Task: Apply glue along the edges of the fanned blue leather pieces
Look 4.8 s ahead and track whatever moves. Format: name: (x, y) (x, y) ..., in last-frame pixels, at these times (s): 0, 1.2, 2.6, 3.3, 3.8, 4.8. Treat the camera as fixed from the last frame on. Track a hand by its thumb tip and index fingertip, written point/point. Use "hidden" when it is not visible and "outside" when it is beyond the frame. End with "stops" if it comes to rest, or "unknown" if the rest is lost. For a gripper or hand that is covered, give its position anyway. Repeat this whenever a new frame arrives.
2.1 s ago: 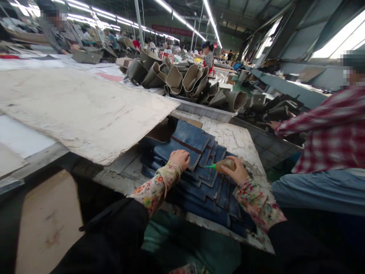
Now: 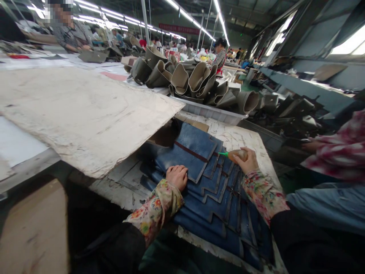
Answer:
glue bottle with green nozzle: (237, 155) (236, 141) (235, 140) (235, 150) (234, 157) (229, 173)
right hand: (234, 157)/(240, 150) (234, 137)/(241, 135) (234, 136)/(238, 135) (234, 146)/(238, 143) (234, 154)/(237, 149) (229, 174)/(231, 166)

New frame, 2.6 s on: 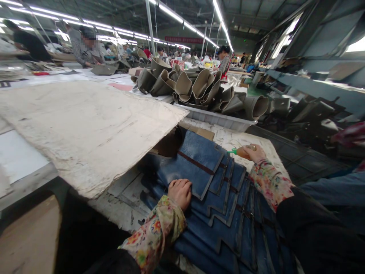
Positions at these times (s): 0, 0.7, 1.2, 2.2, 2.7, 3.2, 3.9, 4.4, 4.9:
glue bottle with green nozzle: (245, 152) (245, 165) (245, 175) (240, 197) (236, 205) (222, 208) (226, 194) (226, 194) (227, 186)
left hand: (189, 189)/(192, 184) (189, 191)/(192, 187) (188, 193)/(191, 189) (186, 197)/(189, 193) (185, 199)/(188, 194) stops
right hand: (243, 148)/(248, 147) (244, 161)/(248, 157) (244, 172)/(248, 165) (239, 200)/(242, 187) (234, 208)/(237, 193) (220, 209)/(224, 194) (224, 197)/(228, 185) (223, 195)/(228, 183) (225, 190)/(230, 178)

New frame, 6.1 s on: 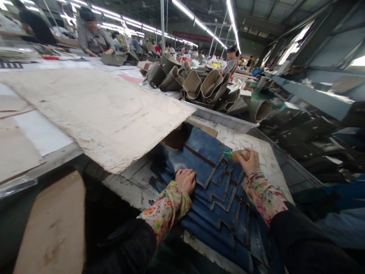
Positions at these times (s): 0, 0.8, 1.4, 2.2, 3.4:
glue bottle with green nozzle: (240, 155) (243, 152) (237, 158) (233, 166) (224, 185)
right hand: (237, 154)/(244, 149) (240, 150)/(247, 147) (236, 153)/(241, 152) (231, 164)/(237, 159) (223, 181)/(226, 174)

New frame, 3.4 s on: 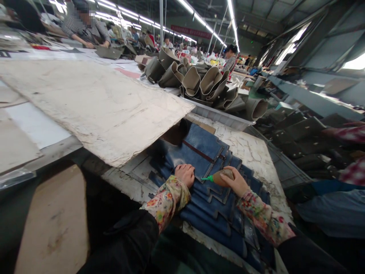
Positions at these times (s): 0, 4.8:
right hand: (222, 174)/(224, 168) outside

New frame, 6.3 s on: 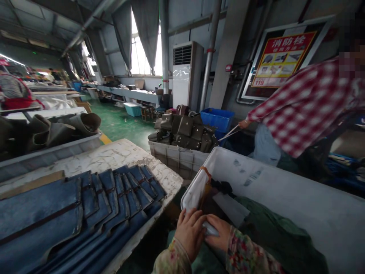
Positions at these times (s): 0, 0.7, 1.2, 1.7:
large white plastic bin: (274, 217) (295, 224) (291, 230) (294, 232)
left hand: (202, 229)/(206, 217) (214, 224)/(217, 213) unknown
right hand: (206, 239)/(199, 221) (235, 253)/(221, 223) outside/(243, 242) outside/(272, 262)

